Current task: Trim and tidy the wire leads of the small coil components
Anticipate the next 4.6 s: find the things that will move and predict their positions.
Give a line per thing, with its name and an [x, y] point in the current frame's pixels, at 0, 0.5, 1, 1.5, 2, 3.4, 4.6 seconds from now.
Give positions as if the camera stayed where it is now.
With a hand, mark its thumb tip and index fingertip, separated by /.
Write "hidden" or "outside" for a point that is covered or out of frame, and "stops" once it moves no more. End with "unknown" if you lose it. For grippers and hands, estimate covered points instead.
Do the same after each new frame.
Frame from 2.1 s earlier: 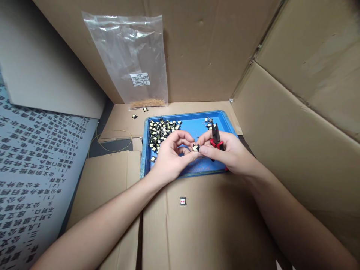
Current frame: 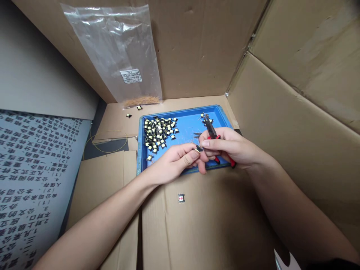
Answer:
red-handled pliers: [214, 138] [217, 135] [218, 134] [220, 134] [218, 135] [221, 138] [223, 140]
right hand: [199, 145]/[206, 151] [201, 141]/[210, 146] [204, 141]/[202, 142] [206, 147]/[207, 144] [201, 143]/[206, 144] [206, 152]/[201, 148] [204, 155]/[208, 154]

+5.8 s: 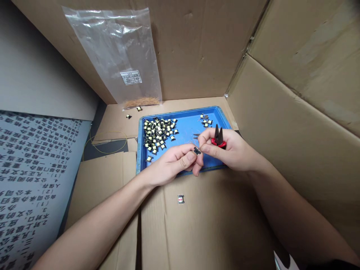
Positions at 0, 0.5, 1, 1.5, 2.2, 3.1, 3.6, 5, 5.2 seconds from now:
small black and yellow coil: [197, 151] [198, 154] [196, 150] [194, 143] [193, 144] [195, 146] stops
left hand: [198, 154]/[199, 166] [198, 157]/[197, 172] [198, 151]/[196, 169] [199, 147]/[203, 156] [198, 147]/[202, 153] [199, 150]/[203, 144] [200, 151]/[203, 145] [200, 149]/[197, 166] [200, 150]/[196, 166]
right hand: [198, 152]/[204, 151] [199, 149]/[200, 150] [202, 146]/[201, 150] [200, 145]/[202, 149] [199, 141]/[199, 140] [197, 154]/[204, 148] [201, 150]/[203, 148] [199, 145]/[202, 147] [201, 145]/[203, 147]

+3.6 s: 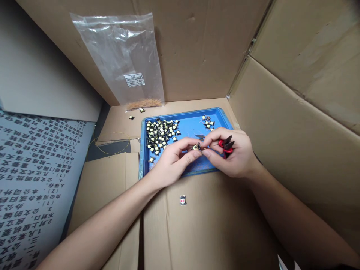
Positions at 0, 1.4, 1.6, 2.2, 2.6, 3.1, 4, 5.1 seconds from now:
red-handled pliers: [226, 146] [220, 148] [221, 148] [223, 143] [219, 149] [221, 139] [221, 140] [224, 146]
left hand: [202, 152]/[205, 147] [202, 151]/[199, 167] [202, 151]/[198, 167] [201, 149]/[198, 164] [199, 147]/[197, 162] [203, 153]/[197, 170] [198, 145]/[196, 161] [200, 151]/[204, 143]
right hand: [204, 151]/[206, 149] [202, 146]/[204, 149] [203, 146]/[206, 148] [203, 147]/[201, 144] [201, 150]/[203, 153] [199, 144]/[201, 146] [199, 143]/[204, 148] [202, 153]/[205, 147]

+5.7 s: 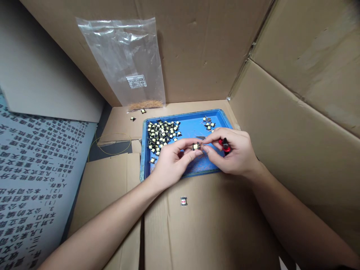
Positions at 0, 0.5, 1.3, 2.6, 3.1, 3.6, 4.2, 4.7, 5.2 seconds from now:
red-handled pliers: [226, 146] [223, 144] [229, 141] [225, 144] [227, 140] [224, 140] [227, 152] [226, 154] [225, 145]
small black and yellow coil: [196, 147] [196, 145] [201, 141] [197, 146] stops
left hand: [203, 151]/[203, 144] [201, 150]/[202, 138] [201, 152]/[200, 136] [199, 153]/[201, 141] [196, 147]/[196, 129] [201, 152]/[198, 145] [199, 151]/[191, 150] [201, 151]/[190, 149] [198, 148]/[195, 147]
right hand: [205, 148]/[205, 146] [203, 150]/[204, 148] [206, 142]/[207, 142] [202, 149]/[201, 147] [205, 142]/[207, 144] [202, 144]/[206, 147] [204, 150]/[203, 151] [203, 154]/[202, 154] [203, 147]/[199, 143]

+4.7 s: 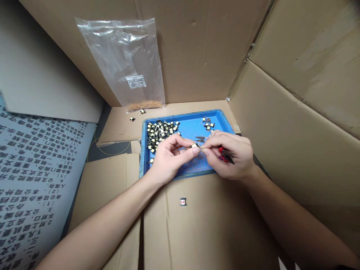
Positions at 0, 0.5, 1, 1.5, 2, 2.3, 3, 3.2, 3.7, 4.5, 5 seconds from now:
red-handled pliers: [226, 154] [225, 145] [224, 148] [223, 155] [225, 144] [224, 147] [220, 155] [232, 139] [221, 143] stops
left hand: [200, 151]/[190, 149] [198, 149]/[194, 147] [197, 149]/[191, 149] [200, 148]/[188, 149] [202, 154]/[186, 147] [195, 149]/[194, 142] [202, 154]/[197, 144] [198, 149]/[188, 139] [207, 159]/[186, 141] [202, 153]/[206, 161] [202, 153]/[205, 164]
right hand: [203, 154]/[201, 154] [203, 147]/[199, 144] [204, 149]/[206, 151] [203, 153]/[205, 155] [202, 147]/[202, 134] [201, 143]/[202, 145] [204, 147]/[200, 150] [213, 133]/[210, 129] [198, 146]/[200, 148] [200, 145]/[198, 141] [201, 145]/[199, 143]

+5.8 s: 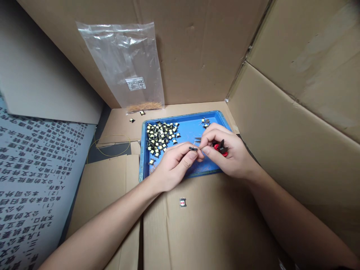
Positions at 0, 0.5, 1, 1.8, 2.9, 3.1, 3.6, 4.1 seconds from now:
red-handled pliers: [220, 148] [220, 146] [221, 148] [202, 143] [199, 144] [205, 141] [201, 144] [205, 142]
small black and yellow coil: [193, 149] [196, 152] [194, 149] [180, 141] [176, 134] [175, 133] [182, 140] hidden
left hand: [198, 152]/[203, 162] [202, 156]/[201, 167] [200, 153]/[203, 163] [185, 142]/[193, 148] [156, 120]/[160, 137] [180, 134]/[183, 145] [186, 142]/[188, 152] [163, 128]/[167, 141]
right hand: [203, 147]/[204, 152] [199, 148]/[200, 151] [202, 145]/[204, 152] [193, 146]/[189, 147] [194, 147]/[195, 149] [199, 145]/[196, 138] [194, 146]/[186, 147] [198, 145]/[193, 146]

